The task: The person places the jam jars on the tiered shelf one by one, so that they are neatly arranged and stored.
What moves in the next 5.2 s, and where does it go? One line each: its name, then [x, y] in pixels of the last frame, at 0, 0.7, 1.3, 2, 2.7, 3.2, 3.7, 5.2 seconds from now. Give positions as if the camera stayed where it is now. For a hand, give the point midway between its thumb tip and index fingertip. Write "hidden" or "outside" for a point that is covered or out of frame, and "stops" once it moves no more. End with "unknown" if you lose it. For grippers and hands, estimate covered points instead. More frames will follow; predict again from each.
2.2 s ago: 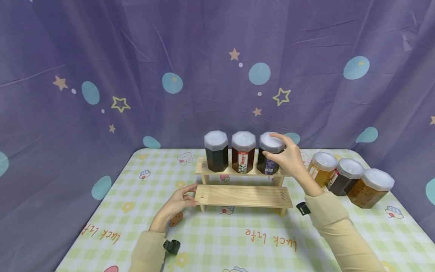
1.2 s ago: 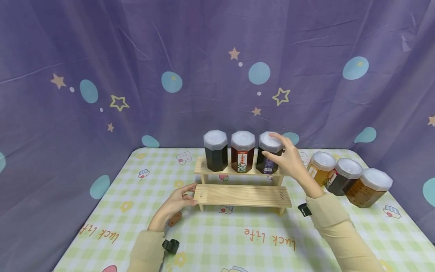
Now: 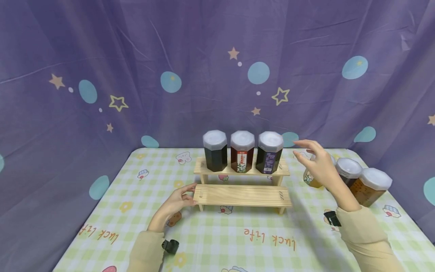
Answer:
right hand: [289, 148] [319, 156] [347, 166] [366, 172] [367, 174] stops

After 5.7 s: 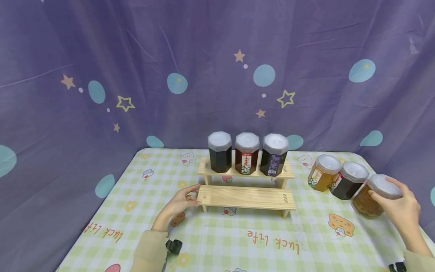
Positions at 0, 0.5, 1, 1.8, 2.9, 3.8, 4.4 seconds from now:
amber-brown jam jar with white lid: [376, 196] [373, 195] [355, 189] [316, 183] [270, 181] [243, 182] [231, 182]
right hand: [375, 184] [370, 183] [352, 178] [311, 176] [263, 175] [235, 177] [223, 178]

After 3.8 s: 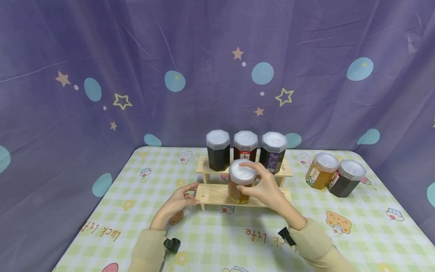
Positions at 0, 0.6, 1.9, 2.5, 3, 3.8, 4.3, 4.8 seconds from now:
amber-brown jam jar with white lid: [241, 181] [230, 181] [217, 183] stops
right hand: [234, 176] [222, 176] [208, 178] [207, 177] [206, 177] [216, 177] [226, 178] [243, 178]

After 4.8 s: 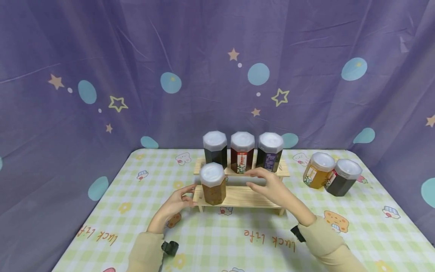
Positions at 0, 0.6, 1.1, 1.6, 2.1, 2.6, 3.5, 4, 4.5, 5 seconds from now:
right hand: [241, 179] [271, 176] [297, 172] [324, 168] [334, 164] [339, 164] [341, 167] stops

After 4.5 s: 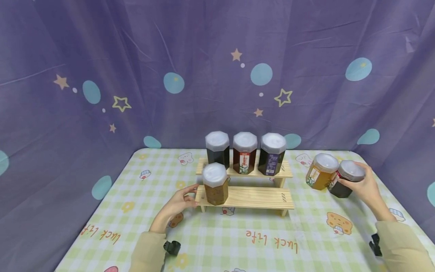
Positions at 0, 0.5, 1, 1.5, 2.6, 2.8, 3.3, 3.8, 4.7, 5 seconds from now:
dark jam jar with pink-and-white label: [346, 179] [347, 180] [351, 183] [353, 183] [331, 176] [324, 176] [303, 176] [285, 178] [256, 183] [251, 184]
right hand: [343, 171] [343, 171] [350, 173] [351, 173] [326, 168] [319, 168] [299, 170] [280, 172] [249, 176] [243, 178]

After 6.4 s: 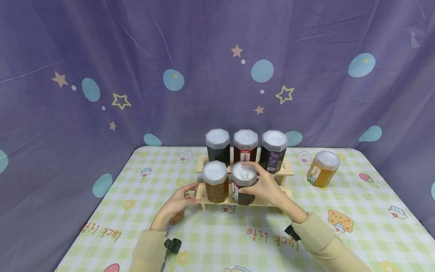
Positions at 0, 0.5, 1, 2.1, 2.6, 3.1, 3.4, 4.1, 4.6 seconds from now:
right hand: [236, 178] [236, 178] [236, 180] [241, 180] [260, 177] [283, 174] [296, 171] [317, 164] [325, 161]

